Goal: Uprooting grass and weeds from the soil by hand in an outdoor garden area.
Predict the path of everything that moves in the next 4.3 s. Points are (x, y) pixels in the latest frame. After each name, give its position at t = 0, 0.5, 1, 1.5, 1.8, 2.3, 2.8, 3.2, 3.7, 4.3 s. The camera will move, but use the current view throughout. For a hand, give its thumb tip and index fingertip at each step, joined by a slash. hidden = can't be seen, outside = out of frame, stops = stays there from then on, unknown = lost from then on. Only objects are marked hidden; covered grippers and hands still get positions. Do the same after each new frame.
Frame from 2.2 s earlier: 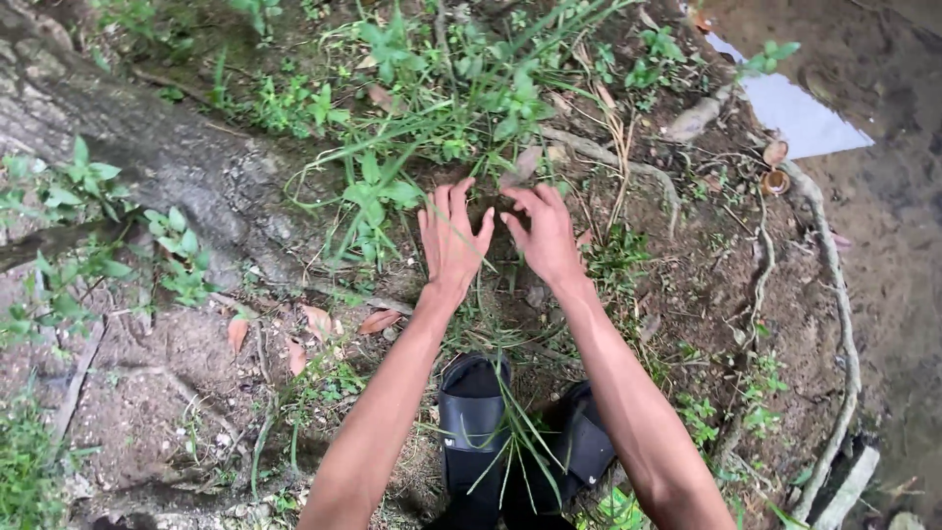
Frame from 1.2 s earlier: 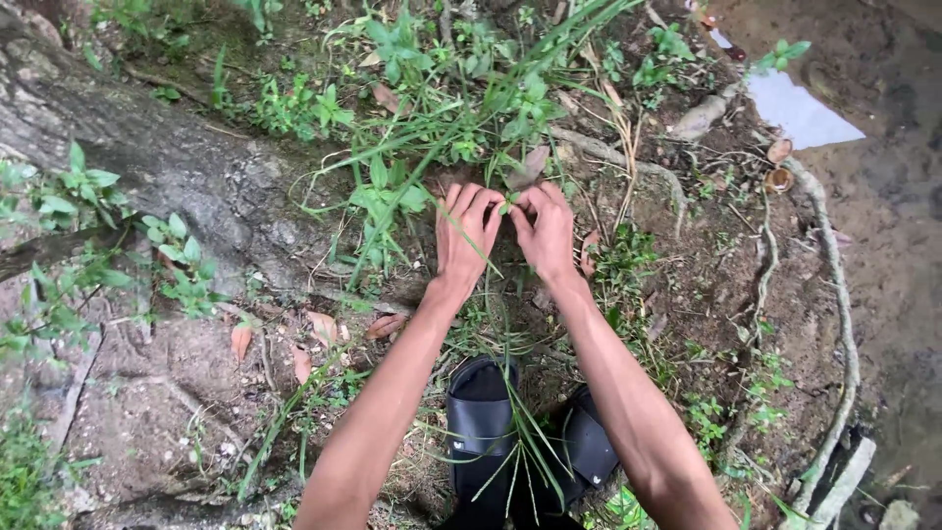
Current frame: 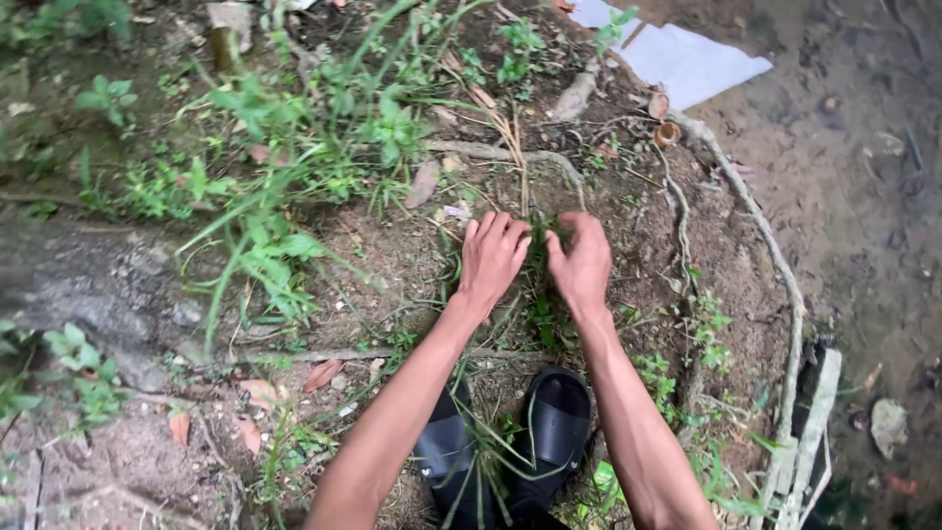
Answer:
left hand: (527, 240)/(524, 230) (377, 217)/(357, 204) (357, 199)/(348, 200) (379, 203)/(374, 200) (469, 212)/(462, 208) (558, 249)/(552, 247) (530, 236)/(519, 235) (392, 212)/(370, 204) (366, 188)/(356, 179) (380, 190)/(373, 176)
right hand: (551, 234)/(564, 220) (408, 213)/(402, 193) (371, 201)/(360, 187) (395, 203)/(396, 198) (478, 216)/(481, 211) (569, 255)/(572, 248) (550, 234)/(561, 232) (420, 208)/(418, 195) (385, 188)/(367, 169) (392, 187)/(384, 180)

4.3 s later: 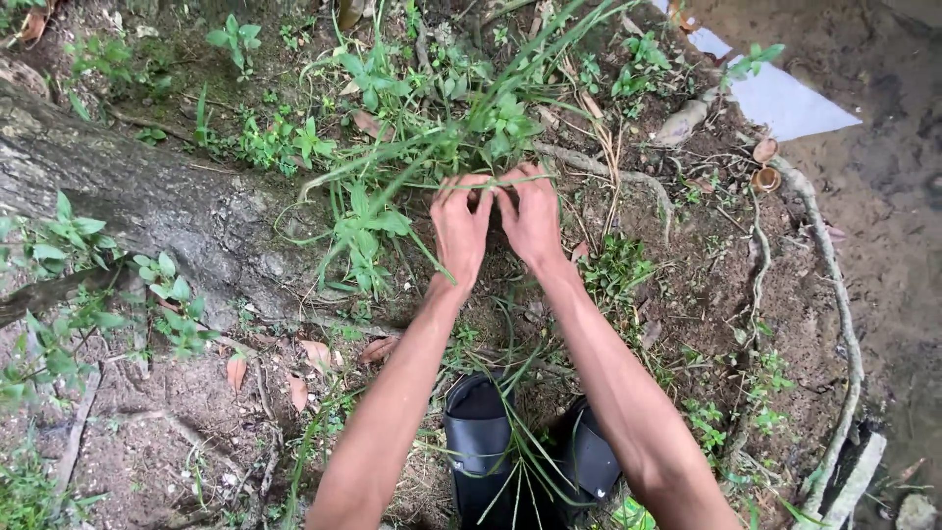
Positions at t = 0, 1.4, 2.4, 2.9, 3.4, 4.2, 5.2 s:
long-bladed grass tuft: (459, 132) (459, 132) (444, 134) (445, 134) (595, 180) (649, 242) (651, 245)
broad-leaved weed sprig: (503, 125) (503, 125) (503, 125) (503, 125) (503, 125) (503, 125) (527, 119)
left hand: (489, 194)/(487, 178) (596, 262)/(583, 249) (447, 167)/(440, 159) (455, 165)/(453, 158) (589, 226)/(584, 220) (643, 285)/(629, 278) (516, 152)/(511, 127)
right hand: (502, 193)/(498, 185) (620, 259)/(627, 255) (463, 167)/(460, 161) (472, 168)/(462, 167) (594, 234)/(591, 224) (661, 290)/(670, 286) (536, 151)/(538, 135)

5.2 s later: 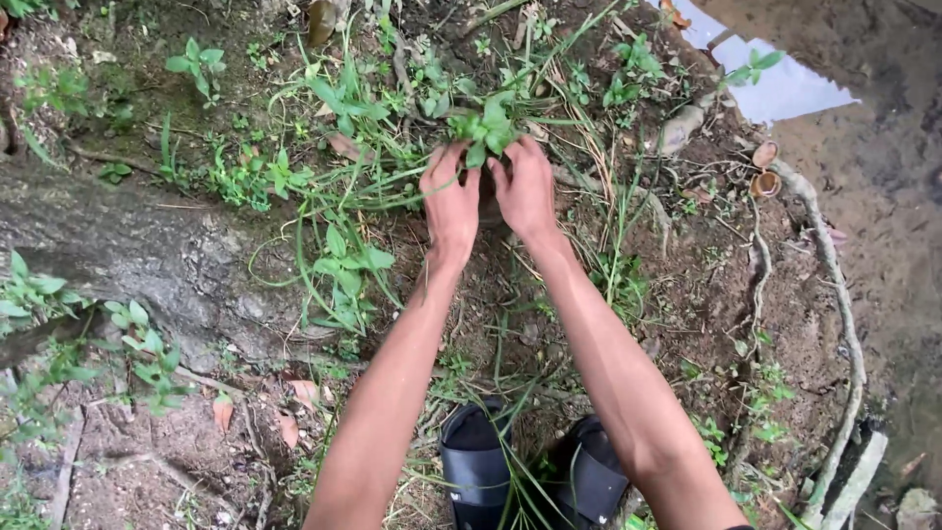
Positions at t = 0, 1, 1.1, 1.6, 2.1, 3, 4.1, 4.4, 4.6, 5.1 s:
broad-leaved weed sprig: (486, 128) (514, 140) (543, 163) (627, 269) (622, 275) (630, 290) stops
left hand: (473, 165)/(466, 139) (512, 192)/(514, 181) (544, 213)/(543, 206) (638, 306)/(635, 294) (623, 311)/(620, 305) (420, 202)/(407, 176) (573, 252)/(578, 242) (628, 294)/(628, 289) (620, 315)/(624, 309) (614, 294)/(608, 288)
right hand: (494, 163)/(495, 147) (520, 198)/(522, 192) (548, 220)/(550, 213) (636, 318)/(635, 309) (637, 313)/(637, 313) (446, 202)/(429, 174) (590, 256)/(597, 250) (639, 302)/(644, 296) (627, 321)/(630, 311) (630, 298)/(641, 299)

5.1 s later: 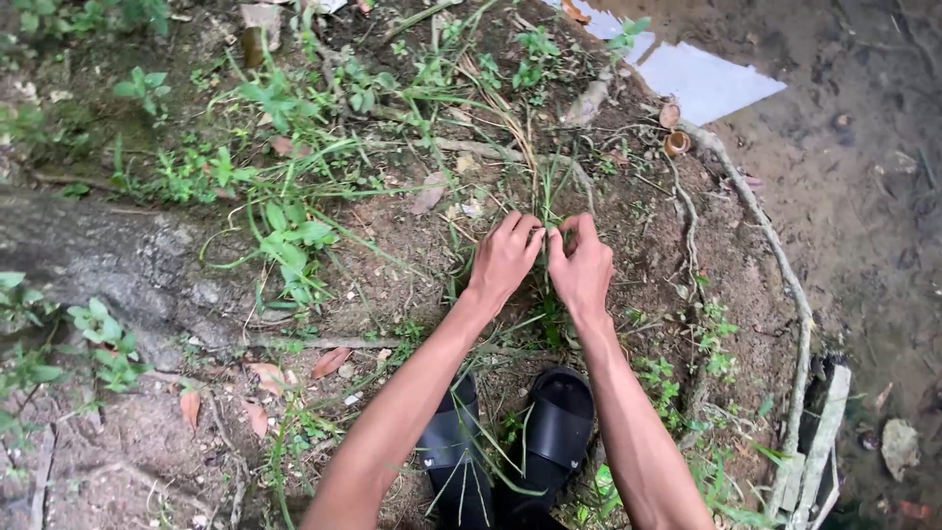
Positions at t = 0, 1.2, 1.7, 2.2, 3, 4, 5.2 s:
weed with large pointed leaves: (293, 238) (293, 238) (293, 238) (293, 238) (293, 238) (259, 241) (311, 224)
left hand: (541, 231)/(535, 227) (352, 182)/(348, 167) (366, 190)/(364, 183) (495, 207)/(495, 200) (531, 232)/(532, 218) (271, 280)/(242, 271) (304, 263)/(295, 254)
right hand: (554, 231)/(566, 231) (381, 177)/(366, 162) (392, 187)/(381, 178) (508, 206)/(506, 195) (562, 228)/(568, 208) (297, 273)/(282, 258) (332, 262)/(313, 250)

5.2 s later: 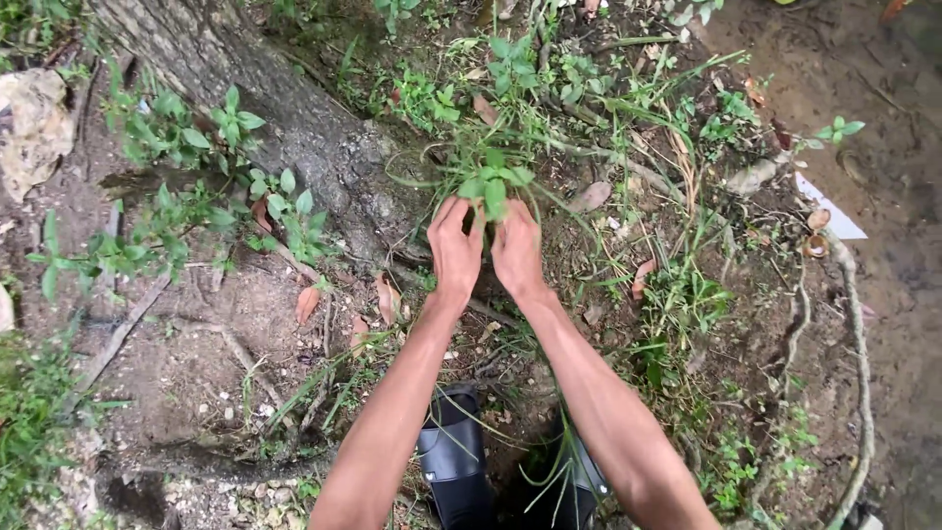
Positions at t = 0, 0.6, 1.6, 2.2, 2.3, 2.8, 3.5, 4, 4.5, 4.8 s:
weed with large pointed leaves: (492, 178) (665, 233) (700, 247) (708, 271) stops
left hand: (480, 213)/(477, 201) (663, 260)/(656, 254) (705, 267)/(699, 254) (498, 223)/(489, 223) (480, 227)/(473, 221) (470, 216)/(468, 201) (564, 230)/(563, 225) (698, 274)/(695, 269) (682, 278)/(683, 271) (676, 261)/(679, 249)
right hand: (502, 223)/(490, 204) (666, 267)/(676, 255) (722, 266)/(729, 261) (528, 227)/(525, 214) (507, 226)/(507, 203) (489, 215)/(481, 200) (578, 231)/(577, 222) (705, 278)/(709, 267) (705, 282)/(709, 276) (685, 271)/(689, 262)

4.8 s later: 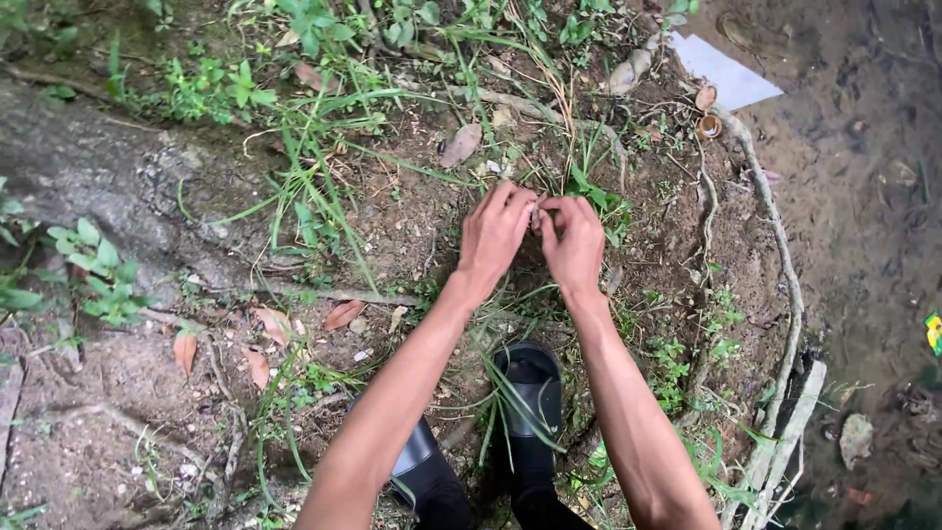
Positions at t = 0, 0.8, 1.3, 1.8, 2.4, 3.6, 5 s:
left hand: (530, 211)/(530, 198) (466, 245)/(463, 235) (472, 242)/(469, 236) (564, 219)/(564, 210) (566, 234)/(562, 227) (478, 221)/(475, 212) (580, 230)/(580, 223)
right hand: (547, 217)/(548, 207) (482, 244)/(479, 233) (491, 246)/(490, 238) (570, 225)/(581, 218) (575, 245)/(588, 235) (489, 227)/(489, 214) (595, 233)/(609, 236)

